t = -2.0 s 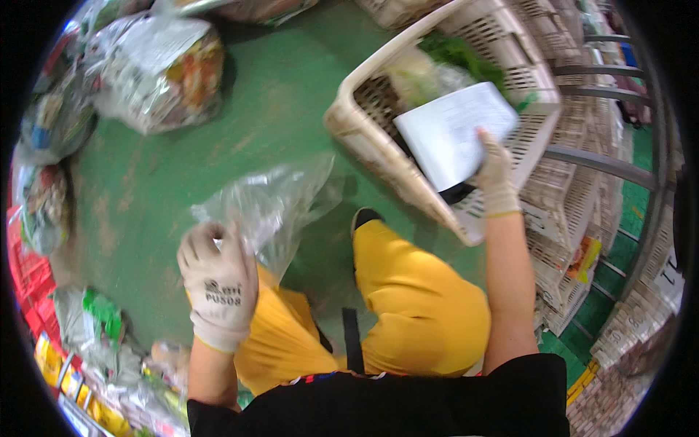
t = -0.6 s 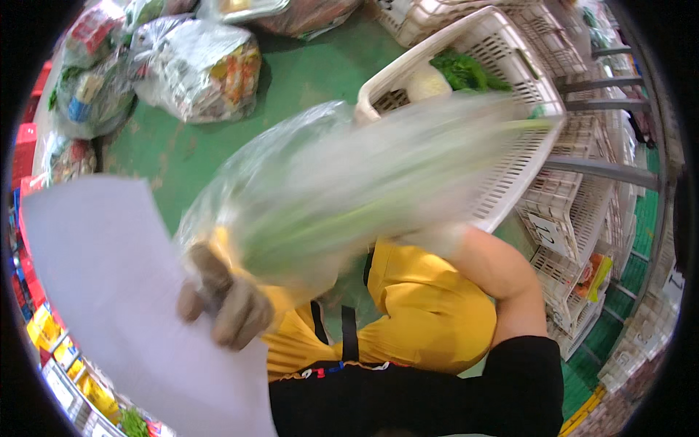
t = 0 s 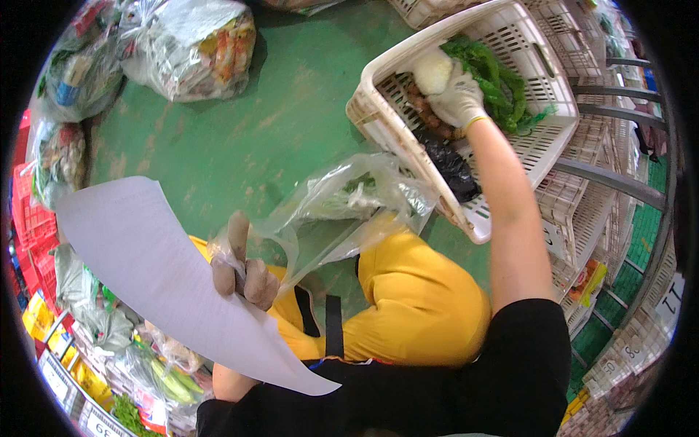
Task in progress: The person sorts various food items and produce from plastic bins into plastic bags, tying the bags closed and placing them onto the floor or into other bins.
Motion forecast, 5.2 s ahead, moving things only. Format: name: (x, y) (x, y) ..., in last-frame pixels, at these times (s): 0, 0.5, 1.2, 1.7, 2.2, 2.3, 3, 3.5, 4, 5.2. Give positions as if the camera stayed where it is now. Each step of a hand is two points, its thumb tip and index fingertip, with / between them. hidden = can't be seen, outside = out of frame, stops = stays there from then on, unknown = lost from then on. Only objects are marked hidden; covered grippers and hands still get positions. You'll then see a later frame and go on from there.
clear plastic carrier bag: (333, 213) (337, 169) (311, 190) (244, 217) (261, 245) (268, 241) (275, 229) (296, 193) (306, 164) (309, 188)
white paper order sheet: (169, 279) (143, 332) (170, 303) (172, 321) (162, 353) (162, 343) (151, 335) (150, 325) (143, 329) (158, 313)
bagged long green stalks: (355, 199) (355, 199) (355, 199) (355, 199) (355, 199) (319, 233) (274, 220) (297, 162) stops
cabbage in white foam net: (434, 72) (295, 238) (321, 167) stops
net bag of small potatoes: (426, 111) (426, 111) (452, 99) (284, 249) (283, 241) (283, 241) (283, 241) (283, 241) hidden hidden
small clear labelled food packet: hidden (451, 134) (451, 134) (451, 134) (451, 134) (451, 134) (451, 134) (452, 135) (279, 239) hidden
small black plastic bag: (450, 166) (450, 166) (450, 166) (450, 166) (450, 166) (450, 166) (450, 166) (450, 166) (450, 166) (266, 206)
left hand: (214, 274)/(216, 284) (207, 316)/(197, 244) (224, 282)/(236, 235) (221, 298)/(230, 282) (206, 339)/(209, 335) (212, 334)/(214, 330) (195, 323)/(194, 317) (205, 333)/(203, 313) (188, 312)/(185, 314) (195, 309)/(199, 313)
right hand: (430, 100)/(461, 62) (353, 222)/(324, 180) (477, 92)/(474, 92) (508, 259)/(442, 202) (362, 216)/(360, 204) (367, 216)/(366, 205) (306, 180)/(301, 165) (466, 132)/(464, 124) (304, 231)/(283, 206) (289, 227)/(291, 212)

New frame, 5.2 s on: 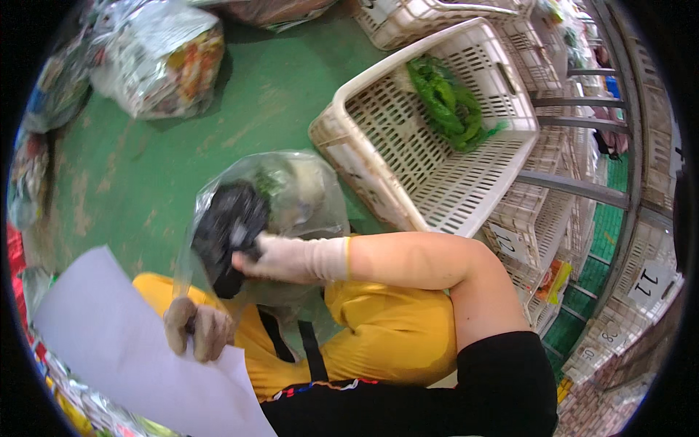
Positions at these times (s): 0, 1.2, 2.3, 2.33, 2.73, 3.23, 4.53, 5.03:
clear plastic carrier bag: (278, 219) (205, 237) (269, 232) (270, 232) (184, 393) (144, 367) (162, 360) (237, 308)
white paper order sheet: (137, 355) (132, 361) (135, 349) (135, 352) (124, 335) (138, 367) (271, 232) (239, 249)
small black plastic bag: (229, 235) (262, 252) (262, 252) (262, 252) (262, 252) (262, 252) hidden hidden
packet of pale mushrooms: (403, 79) (262, 290) hidden hidden hidden hidden hidden hidden
net bag of green peppers: (447, 102) (447, 102) (497, 99) (515, 98) (253, 236) (250, 242) (280, 281) (280, 281)
left hand: (174, 349)/(178, 352) (187, 353)/(187, 348) (159, 347)/(173, 368) (158, 346)/(172, 367) (142, 333)/(154, 353) (164, 335)/(188, 323) (225, 380)/(237, 352) (215, 369)/(217, 338)
right hand: (258, 257)/(257, 241) (309, 281)/(283, 253) (530, 107)/(530, 98) (558, 117)/(554, 105) (392, 265)/(354, 190) (295, 258)/(267, 232) (309, 185)/(312, 185) (373, 270)/(352, 233)

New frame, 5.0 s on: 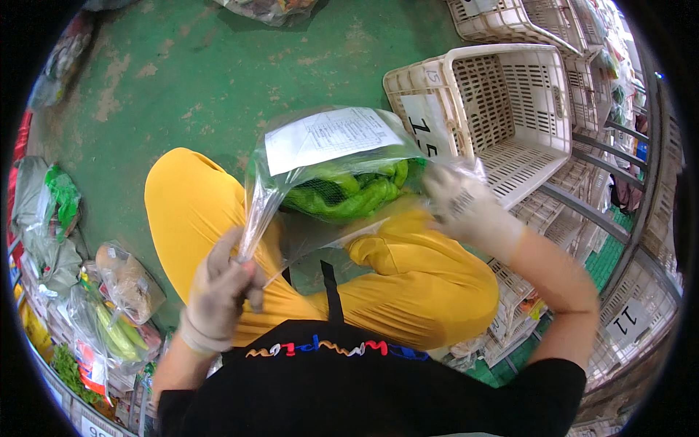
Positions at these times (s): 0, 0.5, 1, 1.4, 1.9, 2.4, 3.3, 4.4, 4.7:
clear plastic carrier bag: (339, 180) (349, 135) (340, 154) (348, 137) (341, 138) (180, 74) hidden hidden hidden
white paper order sheet: (328, 139) (320, 109) (308, 108) (320, 111) (314, 112) hidden hidden hidden hidden
net bag of green peppers: (344, 188) (343, 129) (321, 169) (332, 144) (357, 137) (167, 46) hidden hidden hidden
white crate numbered 15: (483, 120) (483, 120) (483, 120) (483, 120) (492, 114) (515, 107) (546, 105) stops
left hand: (251, 267)/(257, 234) (360, 180)/(360, 158) (267, 154)/(270, 166) (332, 195)/(338, 179) (328, 171)/(341, 147) (132, 33)/(131, 33) (101, 306)/(97, 262) unknown
right hand: (428, 209)/(418, 169) (366, 178)/(365, 152) (371, 200)/(374, 189) (367, 189)/(334, 171) (453, 161)/(470, 132) (501, 133)/(510, 125) unknown

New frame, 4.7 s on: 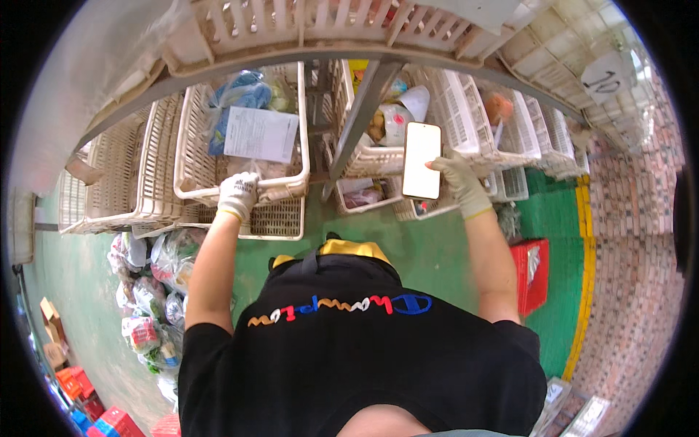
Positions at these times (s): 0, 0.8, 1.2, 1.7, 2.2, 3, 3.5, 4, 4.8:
smartphone: (422, 161) (373, 135) stops
clear plastic carrier bag: hidden hidden (61, 114) (231, 215) (307, 343) (493, 294) (251, 271) (255, 300) (328, 271)
left hand: (261, 191)/(256, 185) (96, 232)/(85, 207) unknown
right hand: (421, 162)/(415, 143) (85, 112)/(56, 90) (72, 150)/(78, 142) (280, 320)/(274, 305) (329, 333)/(333, 325) (610, 304)/(607, 290) (476, 130)/(480, 122) (314, 296)/(300, 283) (383, 218)/(382, 212)

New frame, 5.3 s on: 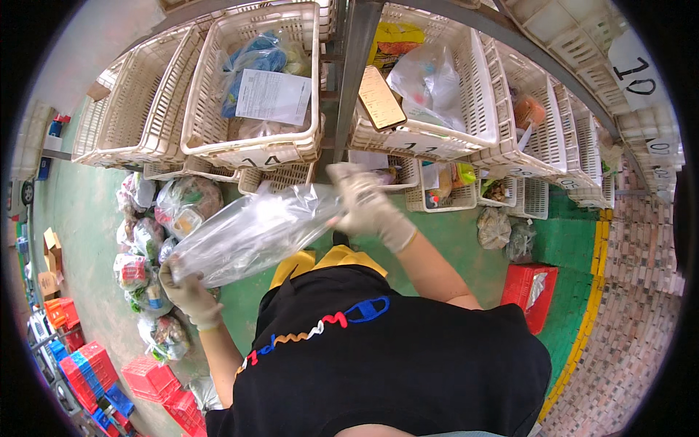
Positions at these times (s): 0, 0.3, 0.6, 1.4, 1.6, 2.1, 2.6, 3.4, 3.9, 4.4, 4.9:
white crate numbered 14: (256, 87) (256, 87) (256, 87) (256, 87) (256, 87) (256, 87) (249, 101) (256, 107) stops
clear plastic carrier bag: (257, 233) (236, 248) (237, 275) (246, 347) (242, 334) (227, 320) (192, 282) (172, 197) (187, 216) (176, 264) (163, 284)
white printed order sheet: (273, 97) (273, 97) (273, 97) (273, 97) (273, 97) (273, 97) (273, 97) (307, 138) (174, 178) (155, 234) (179, 343)
clear bag of garlic: (262, 129) (262, 129) (262, 129) (262, 129) (262, 129) (262, 129) (262, 129) (262, 129) (271, 136) (280, 143) (190, 244)
left hand: (192, 257)/(186, 252) (174, 286)/(167, 275) (204, 333)/(201, 325) (213, 346)/(200, 344) (205, 337)/(195, 331) (183, 341)/(182, 333) (169, 299)/(169, 290) (201, 210)/(204, 193) (156, 201)/(157, 194) (139, 248)/(149, 236) (147, 342)/(150, 332)
right hand: (324, 219)/(326, 170) (282, 235)/(276, 221) (382, 144)/(393, 122) (383, 99)/(405, 73) (380, 92)/(404, 72) (391, 99)/(409, 83) (279, 173)/(282, 158) (297, 115)/(307, 103) (231, 152)/(229, 145) (269, 127)/(279, 122) (138, 183)/(144, 210)

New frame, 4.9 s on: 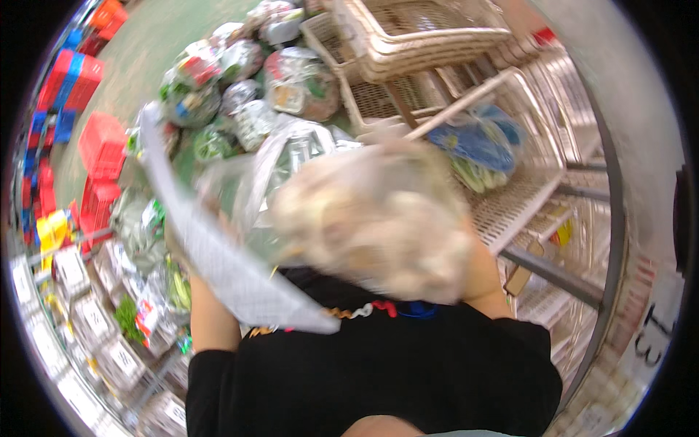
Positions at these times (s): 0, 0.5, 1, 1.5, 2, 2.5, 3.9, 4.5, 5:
clear plastic carrier bag: (273, 186) (312, 194) (306, 206) (291, 180) (288, 188) (251, 221) (322, 201) (336, 215) (355, 212)
white printed order sheet: (224, 257) (232, 198) (222, 197) (202, 224) (241, 266) (218, 234) (295, 196) (306, 212) (326, 231)
clear bag of garlic: (371, 224) (310, 188) (298, 205) (288, 191) (288, 203) hidden (349, 221) stops
bag of blue trays: (477, 137) (482, 137) (473, 142) (488, 142) (376, 182) (295, 199) (341, 209) stops
left hand: (181, 211)/(198, 209) (219, 229)/(230, 218) (182, 211)/(199, 192) (159, 242)/(176, 209) (191, 288)/(200, 253) (223, 237)/(239, 224) (278, 198)/(287, 197) (288, 214)/(298, 216) (319, 232)/(315, 238)
right hand: (447, 155)/(406, 168) (465, 131)/(471, 127) (471, 133)/(480, 117) (521, 116)/(520, 126) (462, 140)/(452, 128) (303, 223)/(296, 220) (313, 243)/(309, 229) (361, 242)/(363, 241) (466, 172)/(482, 155)

